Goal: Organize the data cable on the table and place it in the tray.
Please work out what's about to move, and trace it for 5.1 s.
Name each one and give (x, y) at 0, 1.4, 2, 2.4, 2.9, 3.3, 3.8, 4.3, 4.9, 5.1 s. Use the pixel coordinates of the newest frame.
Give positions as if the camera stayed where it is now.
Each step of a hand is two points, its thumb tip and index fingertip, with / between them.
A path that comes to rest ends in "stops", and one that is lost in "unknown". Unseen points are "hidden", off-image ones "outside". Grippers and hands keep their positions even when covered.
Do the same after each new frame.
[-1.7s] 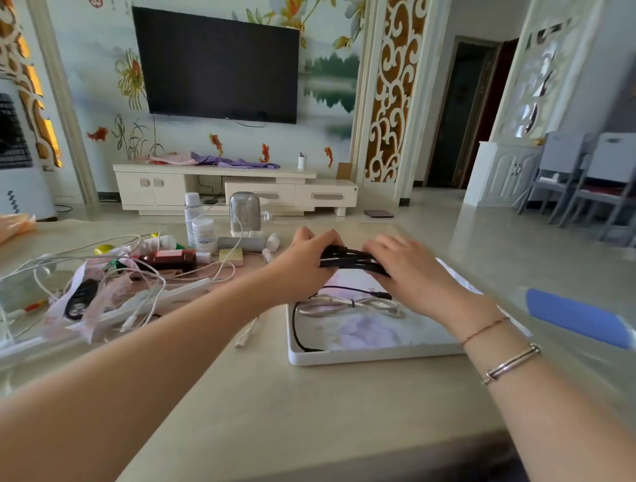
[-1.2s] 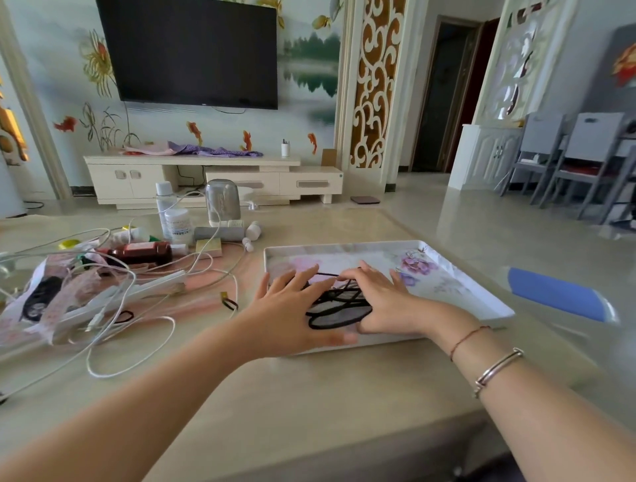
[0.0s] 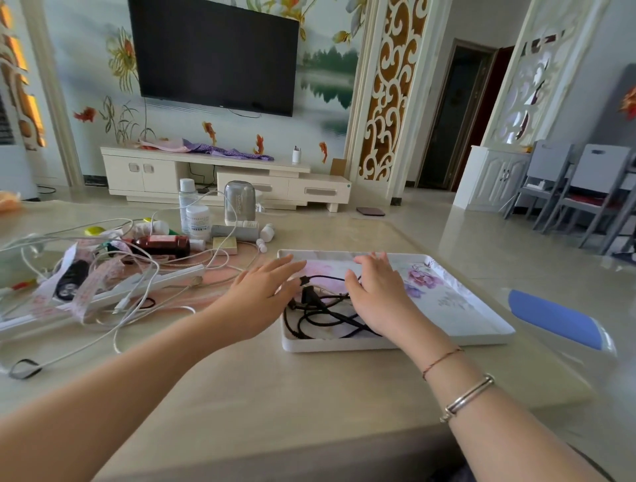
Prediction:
beige data cable with black band: (184, 294) (158, 283) (135, 274) (95, 287) (81, 294) (140, 317) (124, 326) (59, 346) (75, 316) (74, 314)
left hand: (298, 277)/(308, 256) (210, 315)/(210, 284) (177, 257)/(182, 255) (125, 244)/(145, 251) (142, 255)/(160, 251) (164, 288)/(188, 293) (171, 281)/(167, 284) (203, 281)/(192, 292) (196, 258)/(217, 282) (189, 261)/(201, 283)
right hand: (348, 269)/(355, 256) (221, 282)/(224, 279) (219, 279)/(219, 276) (200, 300)/(192, 305) (185, 306)/(189, 315) (237, 309)/(234, 310) (227, 317)/(204, 330) (209, 310)/(190, 295) (212, 271)/(234, 270) (230, 281)/(235, 285)

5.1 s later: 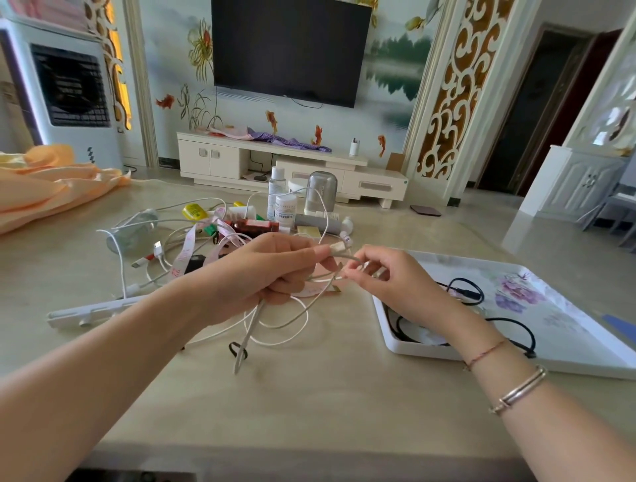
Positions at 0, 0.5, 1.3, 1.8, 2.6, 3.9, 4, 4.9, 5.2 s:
beige data cable with black band: (278, 296) (311, 258) (289, 283) (292, 279) (288, 286) (291, 301) (291, 302) (273, 281) (278, 279)
left hand: (328, 251)/(336, 274) (341, 242)/(324, 255) (299, 218)/(298, 237) (279, 215)/(277, 237) (292, 245)/(289, 259) (292, 240)/(320, 244) (286, 234)/(303, 245) (226, 205)/(231, 221) (235, 206)/(240, 221)
right hand: (344, 273)/(347, 277) (374, 209)/(368, 227) (312, 298)/(299, 287) (340, 266)/(354, 265) (368, 242)/(352, 241) (309, 291)/(323, 299) (308, 291)/(327, 299) (296, 348)/(289, 322) (291, 328)/(282, 328)

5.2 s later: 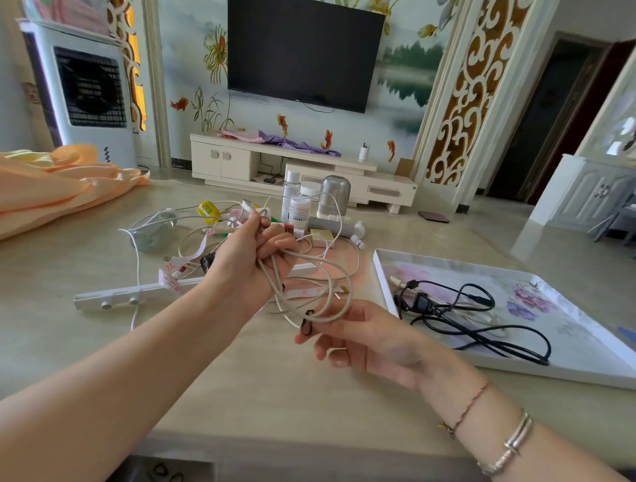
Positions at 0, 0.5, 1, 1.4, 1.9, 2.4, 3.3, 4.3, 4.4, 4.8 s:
beige data cable with black band: (298, 278) (308, 278) (311, 285) (320, 298) (324, 318) (310, 273) (337, 260) (347, 307) (349, 312) (350, 295)
left hand: (257, 208)/(263, 221) (273, 199)/(280, 216) (292, 202)/(294, 222) (315, 222)/(311, 246) (325, 245)/(334, 260) (325, 236)/(315, 256) (362, 252)/(347, 268) (354, 310)/(320, 338) (357, 316)/(326, 342) (353, 302)/(333, 313)
right hand: (311, 326)/(301, 326) (327, 329)/(323, 327) (356, 302)/(340, 299) (352, 287)/(350, 288) (335, 282)/(329, 282) (358, 281)/(385, 281) (401, 223)/(368, 233) (380, 271)/(361, 275) (381, 273)/(369, 289) (372, 295)/(406, 306)

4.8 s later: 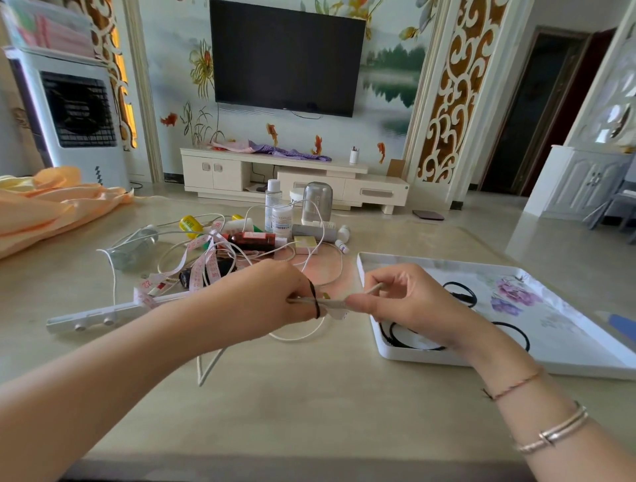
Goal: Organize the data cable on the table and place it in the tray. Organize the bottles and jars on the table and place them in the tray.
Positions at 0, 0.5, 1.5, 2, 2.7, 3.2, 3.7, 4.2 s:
beige data cable with black band: (320, 303) (327, 315) (425, 265) (435, 299) (438, 301) (438, 303) (423, 309) (421, 302)
left hand: (325, 309)/(305, 321) (323, 318)/(312, 329) (414, 254)/(395, 250) (428, 289)/(416, 243) (439, 292)/(435, 288) (421, 270)/(431, 263) (403, 290)/(396, 283) (388, 267)/(387, 266)
right hand: (338, 302)/(373, 311) (333, 329)/(329, 314) (436, 287)/(439, 305) (471, 304)/(457, 281) (451, 292)/(431, 284) (451, 289)/(431, 285) (437, 288)/(419, 278) (470, 272)/(442, 271)

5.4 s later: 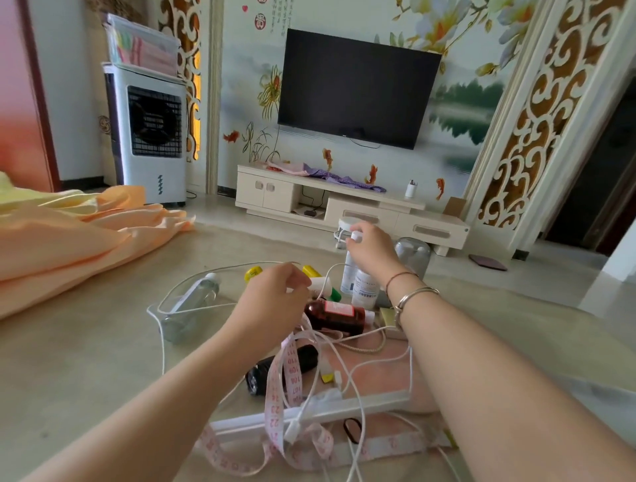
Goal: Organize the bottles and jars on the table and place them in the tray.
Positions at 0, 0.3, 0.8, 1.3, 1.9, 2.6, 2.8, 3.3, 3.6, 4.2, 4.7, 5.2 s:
slim clear bottle with white cap: (351, 263) (357, 247) outside outside outside outside outside stops
short white pill jar: (365, 290) (365, 290) (365, 290) (365, 290) (365, 290) (365, 290) (365, 290) (365, 290) (367, 285) (481, 287) (625, 396) outside
long white charging cable: (303, 298) (315, 312) (509, 380) (479, 354) (476, 352) (469, 354) (474, 358) (363, 311) (344, 304) (411, 334) (458, 363) (459, 364)
left hand: (296, 282)/(310, 275) (306, 287)/(320, 282) (497, 380)/(485, 358) (480, 381)/(475, 344) (465, 379)/(462, 350) (440, 380)/(434, 337) (454, 364)/(446, 348) (347, 313)/(362, 315) (332, 304)/(345, 305) (394, 327)/(401, 336) (457, 369)/(432, 344) (449, 371)/(433, 344)
right hand: (350, 238)/(351, 228) (365, 223)/(370, 218) outside outside outside outside outside (429, 276)/(417, 271) (379, 285)/(360, 260) (487, 275)/(479, 289) (599, 402)/(629, 390) outside

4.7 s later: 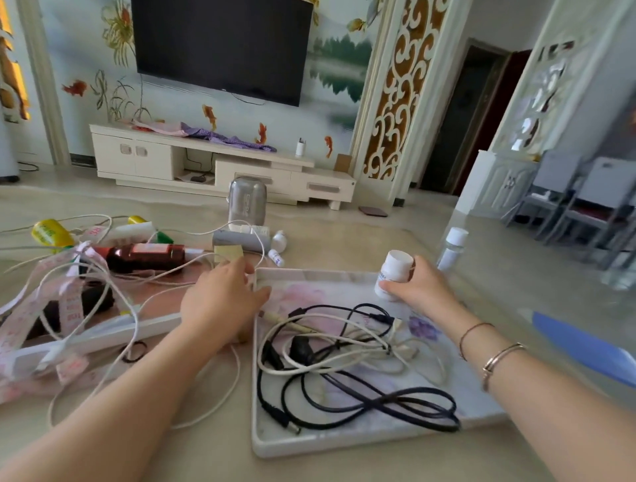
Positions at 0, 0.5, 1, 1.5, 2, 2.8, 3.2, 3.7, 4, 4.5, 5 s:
short white pill jar: (394, 275) (414, 268) (423, 271) (423, 271) (423, 271) (423, 271) (423, 271) (423, 271) (423, 271) (423, 271) hidden
grey domed container with white base: (246, 204) (246, 204) (246, 204) (243, 204) (269, 192) (388, 263) (389, 265) (382, 255) stops
grey cylindrical tube: (241, 241) (241, 241) (241, 241) (241, 241) (241, 241) (241, 241) (241, 241) (241, 241) (242, 238) (260, 216) (288, 246)
long white charging cable: (250, 270) (252, 271) (248, 268) (176, 236) (209, 253) (249, 280) (251, 280) (186, 250) (185, 250) (192, 254) (227, 268)
left hand: (267, 280)/(251, 265) (262, 283)/(253, 265) (246, 263)/(244, 262) (168, 233)/(183, 236) (207, 251)/(214, 259) (260, 290)/(255, 271) (259, 284)/(257, 280) (178, 248)/(189, 250) (174, 249)/(186, 255) (189, 257)/(197, 263) (222, 274)/(233, 280)
right hand: (378, 284)/(399, 271) (417, 296)/(402, 286) (377, 259)/(372, 255) (239, 199)/(247, 164) (263, 189)/(278, 163) (391, 260)/(374, 228) (398, 261)/(360, 222) (264, 226)/(249, 222) (217, 234)/(230, 227) (244, 183)/(261, 188) (285, 228)/(293, 227)

